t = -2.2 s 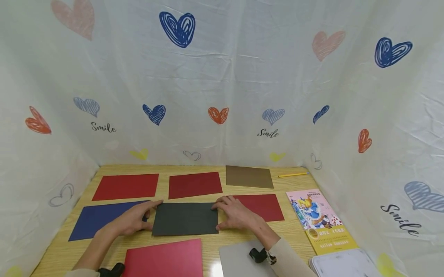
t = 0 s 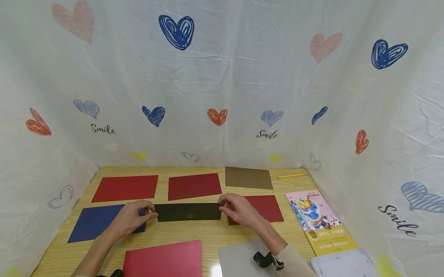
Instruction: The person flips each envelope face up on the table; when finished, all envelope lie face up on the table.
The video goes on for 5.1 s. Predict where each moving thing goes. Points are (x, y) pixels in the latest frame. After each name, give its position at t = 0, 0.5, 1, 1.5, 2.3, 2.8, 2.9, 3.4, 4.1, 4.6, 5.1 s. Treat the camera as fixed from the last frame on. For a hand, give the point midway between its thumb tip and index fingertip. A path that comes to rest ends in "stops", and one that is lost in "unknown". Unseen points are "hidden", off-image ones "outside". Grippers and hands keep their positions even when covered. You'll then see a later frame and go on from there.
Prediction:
left hand: (153, 218) (153, 212) (154, 207) (158, 213) (159, 221) (158, 225) (158, 225) (158, 225) (160, 215) (166, 194) (166, 191)
right hand: (217, 209) (215, 202) (214, 203) (212, 210) (213, 216) (214, 219) (214, 219) (214, 220) (214, 215) (216, 188) (216, 187)

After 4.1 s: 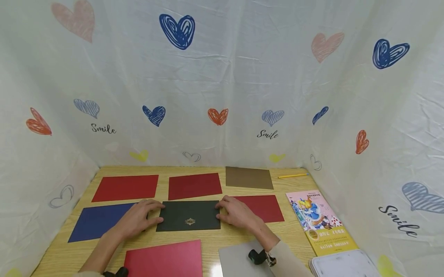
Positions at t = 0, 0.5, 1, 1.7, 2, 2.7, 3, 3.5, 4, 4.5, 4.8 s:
left hand: (161, 215) (166, 194) (166, 190) (165, 188) (166, 189) (166, 191) (167, 191) (166, 191) (163, 190) (162, 189) (162, 187)
right hand: (214, 215) (216, 188) (216, 186) (215, 188) (215, 188) (215, 190) (216, 191) (216, 190) (220, 186) stops

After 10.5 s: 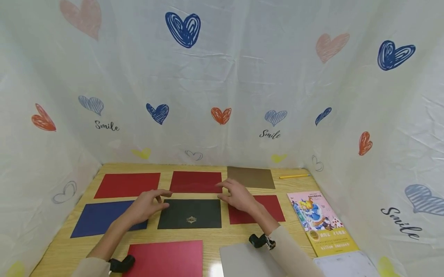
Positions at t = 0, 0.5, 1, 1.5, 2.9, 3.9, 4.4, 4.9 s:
glossy bright red envelope: (164, 261) (164, 261) (164, 261) (168, 257) (176, 250) (173, 239) (178, 224) (179, 228)
left hand: (166, 201) (147, 224) (146, 230) (143, 238) (144, 239) (137, 231) (137, 231) (143, 224)
right hand: (214, 193) (199, 228) (191, 254) (199, 250) (205, 245) (205, 246) (206, 227) (206, 223)

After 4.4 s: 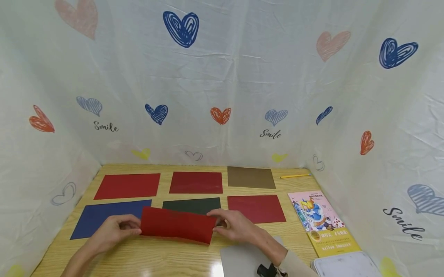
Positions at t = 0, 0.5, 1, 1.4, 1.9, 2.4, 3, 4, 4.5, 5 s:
glossy bright red envelope: (178, 225) (179, 229) (179, 238) (178, 243) (178, 249) (178, 253) (178, 256) stops
left hand: (137, 232) (143, 225) (148, 229) (148, 234) (148, 240) (150, 242) (151, 244) (112, 213) (88, 217) (83, 217)
right hand: (207, 228) (206, 224) (206, 228) (206, 233) (207, 238) (207, 241) (208, 244) (166, 220) (152, 215) (147, 221)

